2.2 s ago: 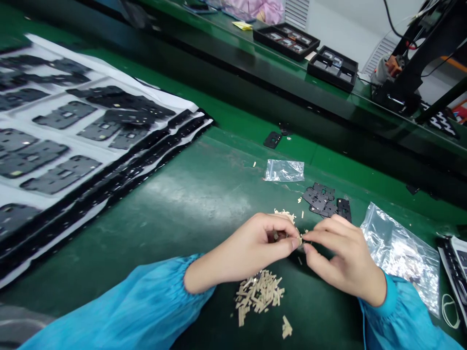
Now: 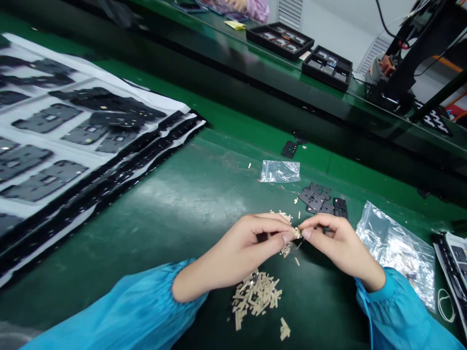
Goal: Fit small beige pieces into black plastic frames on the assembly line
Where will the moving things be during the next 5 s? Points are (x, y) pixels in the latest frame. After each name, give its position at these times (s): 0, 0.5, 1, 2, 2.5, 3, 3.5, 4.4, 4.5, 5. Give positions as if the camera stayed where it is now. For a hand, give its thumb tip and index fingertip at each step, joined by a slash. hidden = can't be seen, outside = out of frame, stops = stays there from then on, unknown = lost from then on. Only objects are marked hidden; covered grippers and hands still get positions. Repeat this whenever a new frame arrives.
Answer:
black plastic frame: (300, 136) (300, 136) (300, 136) (300, 136) (300, 136) (300, 136) (300, 136) (335, 149) (337, 150) (359, 217)
small beige piece: (298, 232) (298, 239) (299, 235) (295, 244) (294, 238) (296, 245) (298, 238) hidden hidden hidden
left hand: (294, 233)/(296, 251) (296, 240)/(296, 259) (291, 242)/(298, 256) (290, 248)/(291, 264) (285, 243)/(289, 257) (294, 244)/(288, 257) (292, 241)/(296, 251) (340, 147)/(334, 144) (343, 148)/(339, 144) (320, 217)/(332, 218)
right hand: (303, 233)/(297, 231) (299, 235)/(301, 239) (303, 229)/(306, 232) (302, 244)/(297, 254) (315, 232)/(311, 239) (303, 244)/(303, 249) (301, 239)/(302, 240) (317, 241)/(322, 245) (327, 232)/(332, 237) (337, 220)/(342, 195)

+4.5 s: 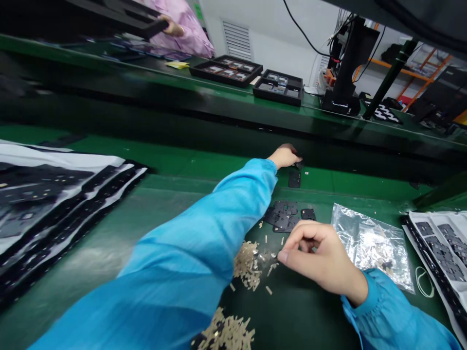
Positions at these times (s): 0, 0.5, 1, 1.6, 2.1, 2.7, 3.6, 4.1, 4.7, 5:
black plastic frame: (297, 162) (273, 244) (227, 278) (230, 276) (211, 257) (220, 270) (216, 273) stops
left hand: (304, 158)/(300, 155) (268, 243)/(280, 240) (271, 267)/(272, 260) (254, 261)/(267, 241) (254, 245)/(259, 240) (255, 256)/(262, 232) (257, 259)/(265, 236) stops
right hand: (279, 255)/(285, 259) (292, 238)/(293, 211) (287, 249)/(284, 220) (277, 256)/(280, 221) (278, 244)/(283, 228) (279, 265)/(280, 270) (278, 271)/(280, 279) (281, 267)/(282, 276) stops

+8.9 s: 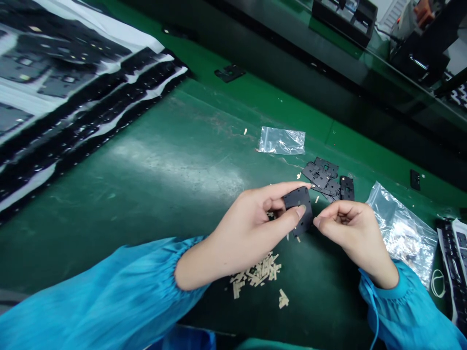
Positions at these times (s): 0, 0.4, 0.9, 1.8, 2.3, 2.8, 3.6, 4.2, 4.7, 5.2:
black plastic frame: (298, 210) (300, 211) (296, 208) (298, 211) (300, 208) (307, 222) (310, 225) (330, 172) (326, 173) (326, 173)
black plastic frame: hidden hidden hidden hidden hidden hidden (425, 264) (425, 264) (418, 259) (352, 262)
left hand: (302, 209)/(312, 188) (304, 211)/(314, 188) (305, 208)/(312, 186) (308, 212)/(312, 188) (310, 209)/(314, 190) (304, 226)/(331, 221) (294, 222)/(327, 221) unknown
right hand: (314, 222)/(317, 228) (314, 224)/(317, 229) (319, 218)/(323, 224) (312, 237)/(313, 230) (319, 223)/(318, 228) (329, 227)/(325, 223) (319, 227)/(330, 226) (352, 184)/(347, 200) (417, 266)/(421, 272) (355, 257)/(344, 253)

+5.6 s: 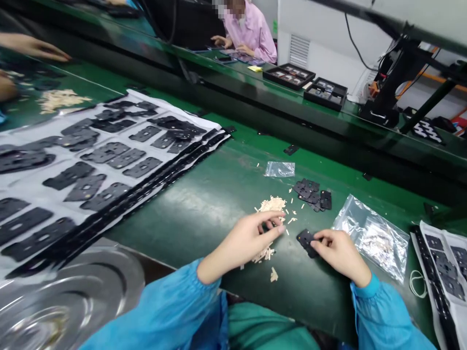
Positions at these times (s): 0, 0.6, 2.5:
left hand: (284, 226)/(286, 215) (258, 252)/(263, 254) (260, 253)/(261, 255)
right hand: (313, 238)/(313, 238) (277, 258)/(275, 253) (354, 265)/(358, 266)

